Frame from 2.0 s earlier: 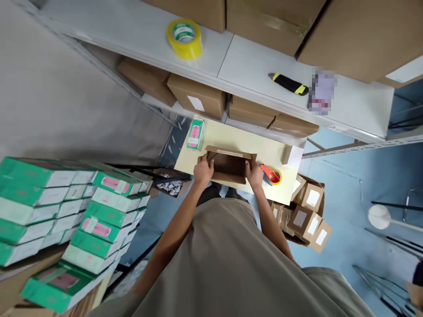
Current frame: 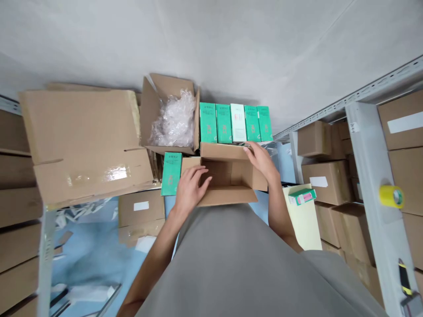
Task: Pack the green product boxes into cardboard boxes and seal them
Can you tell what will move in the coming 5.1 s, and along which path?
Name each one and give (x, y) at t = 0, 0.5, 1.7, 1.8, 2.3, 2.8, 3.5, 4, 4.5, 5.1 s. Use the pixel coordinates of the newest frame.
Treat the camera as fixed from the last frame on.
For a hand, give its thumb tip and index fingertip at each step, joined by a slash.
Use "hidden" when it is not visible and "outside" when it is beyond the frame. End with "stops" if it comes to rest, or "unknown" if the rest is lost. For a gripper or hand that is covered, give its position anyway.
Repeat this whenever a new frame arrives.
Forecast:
small brown cardboard shipping box: (226, 174) (224, 173) (227, 177) (227, 177) (227, 177) (227, 177) (227, 177) (226, 175) (238, 185) (302, 231)
piece of clear bubble wrap: hidden hidden hidden hidden (178, 118) (198, 138) (229, 170) (227, 176) (243, 184) (312, 236)
left hand: (210, 176)/(209, 171) (195, 160)/(197, 155) (211, 173)/(210, 159) (212, 177)/(213, 162) (187, 127)/(178, 116) unknown
right hand: (245, 148)/(242, 145) (243, 151)/(241, 146) (242, 173)/(239, 170) (241, 175)/(238, 170) (241, 178)/(240, 167) (241, 179)/(239, 169) (251, 171)/(253, 176) (262, 175)/(266, 170) (273, 196)/(270, 199) (327, 259)/(311, 257)

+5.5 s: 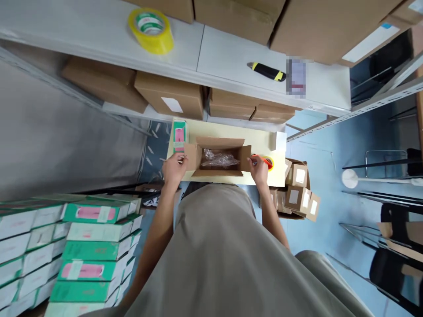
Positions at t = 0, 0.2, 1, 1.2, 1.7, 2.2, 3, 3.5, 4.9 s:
small brown cardboard shipping box: (219, 158) (221, 157) (222, 157) (225, 154) (225, 154) (225, 154) (225, 154) (226, 155) outside
green product box with pink picture: (179, 136) (179, 136) (160, 130) (175, 131) (221, 159) (220, 163) (224, 156) (222, 159) outside
piece of clear bubble wrap: (219, 158) (221, 157) (224, 156) (224, 156) hidden hidden hidden hidden outside
left hand: (186, 158)/(186, 157) (187, 151)/(185, 151) (170, 147)/(157, 140) (177, 154)/(162, 139) (205, 172)/(200, 153) (203, 175)/(204, 155) (208, 163)/(215, 154) (206, 155)/(205, 144) outside
right hand: (248, 155)/(248, 161) (250, 155)/(250, 160) (249, 152)/(248, 156) (242, 147)/(239, 146) (246, 162)/(245, 149) (247, 162)/(242, 158) (225, 161)/(229, 161) (244, 156)/(246, 150) (9, 301)/(63, 270)

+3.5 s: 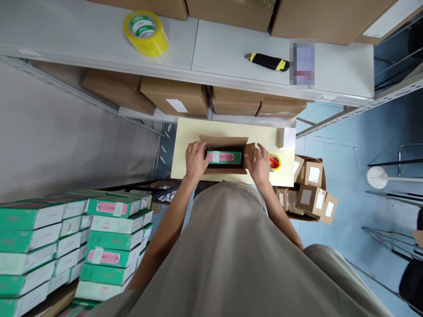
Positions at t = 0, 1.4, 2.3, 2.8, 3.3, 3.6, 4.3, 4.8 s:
small brown cardboard shipping box: (225, 155) outside outside outside outside stops
green product box with pink picture: (223, 158) outside outside stops
piece of clear bubble wrap: hidden (72, 306) (66, 315) (66, 315) (66, 315) hidden hidden hidden
left hand: (207, 154)/(206, 144) outside outside outside outside outside outside outside
right hand: (246, 155)/(248, 149) (37, 281)/(80, 258) (4, 309)/(41, 279) (4, 311)/(36, 286) outside outside outside (59, 303)/(54, 309)

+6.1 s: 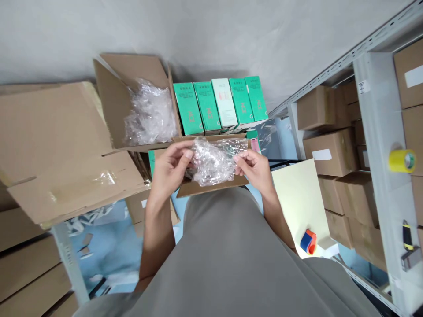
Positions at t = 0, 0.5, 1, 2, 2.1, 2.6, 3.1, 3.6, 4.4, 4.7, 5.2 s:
small brown cardboard shipping box: (211, 167) (211, 167) (211, 167) (211, 167) (211, 167) (210, 166) (221, 166) (311, 194) (322, 217) (325, 217) (313, 214)
green product box with pink picture: (208, 156) (208, 156) (208, 156) (208, 156) (208, 156) (208, 156) (231, 154) (318, 190) (323, 216) (325, 218) (325, 218)
piece of clear bubble wrap: (203, 176) (203, 176) (203, 176) (203, 176) (203, 176) (203, 176) (217, 169) (309, 195) (313, 210) (310, 209) hidden
piece of clear bubble wrap: (215, 160) (212, 161) (212, 162) (210, 163) (211, 161) (214, 163) (222, 163) (305, 191) (318, 216) stops
left hand: (195, 154)/(193, 148) (199, 162)/(195, 160) (192, 166)/(194, 159) (202, 161)/(208, 154) (204, 168)/(209, 161) (172, 165)/(165, 155) unknown
right hand: (231, 156)/(235, 163) (228, 155)/(229, 160) (236, 160)/(235, 165) (220, 163)/(213, 156) (226, 158)/(218, 155) (249, 154)/(249, 159) (260, 160)/(255, 168) (328, 210)/(321, 215) (328, 237)/(321, 234) (330, 231)/(324, 228) (309, 222)/(310, 217)

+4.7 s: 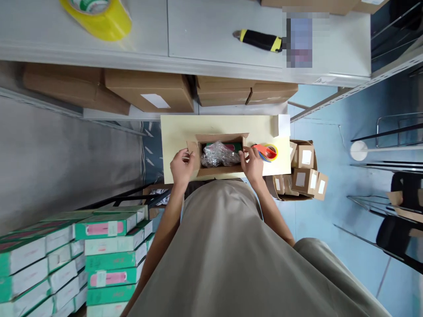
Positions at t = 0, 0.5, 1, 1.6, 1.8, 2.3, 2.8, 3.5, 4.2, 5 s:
small brown cardboard shipping box: (221, 154) (222, 157) (223, 154) (224, 155) (223, 154) (219, 154) (207, 155) stops
orange and blue tape dispenser: (266, 152) (266, 152) (266, 152) (265, 150) (264, 146) (238, 151) (193, 174) (217, 169) (212, 177) (219, 150)
left hand: (194, 153)/(191, 151) (210, 163)/(209, 154) (202, 158)/(204, 151) (203, 163)/(207, 154) (209, 165)/(212, 155) (206, 164)/(211, 157) (166, 166)/(183, 167) (172, 163)/(172, 167) (182, 147)/(179, 150) (186, 149)/(184, 154)
right hand: (241, 151)/(241, 149) (236, 158)/(232, 152) (246, 151)/(246, 149) (262, 157)/(265, 154) (262, 154)/(266, 152) (236, 155)/(247, 159) (193, 182)/(215, 176) (206, 176)/(233, 178) (204, 181)/(226, 186) (210, 155)/(234, 159)

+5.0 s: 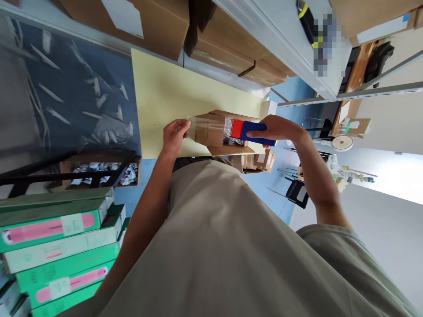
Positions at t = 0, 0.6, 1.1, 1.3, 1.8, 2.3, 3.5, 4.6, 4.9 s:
small brown cardboard shipping box: (226, 133) (226, 133) (226, 133) (226, 133) (227, 134) (229, 134) (229, 133) (250, 132) hidden
orange and blue tape dispenser: (250, 131) (246, 128) (247, 125) (246, 126) (248, 127) (246, 127) (250, 134) (267, 134) (271, 135)
left hand: (194, 120)/(187, 125) (193, 116)/(187, 121) (199, 115)/(195, 122) (203, 116)/(199, 122) (219, 128)/(204, 109) (230, 133)/(212, 110) (218, 124)/(214, 112) (221, 120)/(211, 113) unknown
right hand: (244, 136)/(259, 142) (238, 132)/(251, 135) (240, 130)/(255, 135) (239, 129)/(255, 135) (239, 130)/(256, 135) (238, 130)/(255, 132) (245, 138)/(254, 143) (261, 139)/(262, 143) (265, 141)/(266, 143)

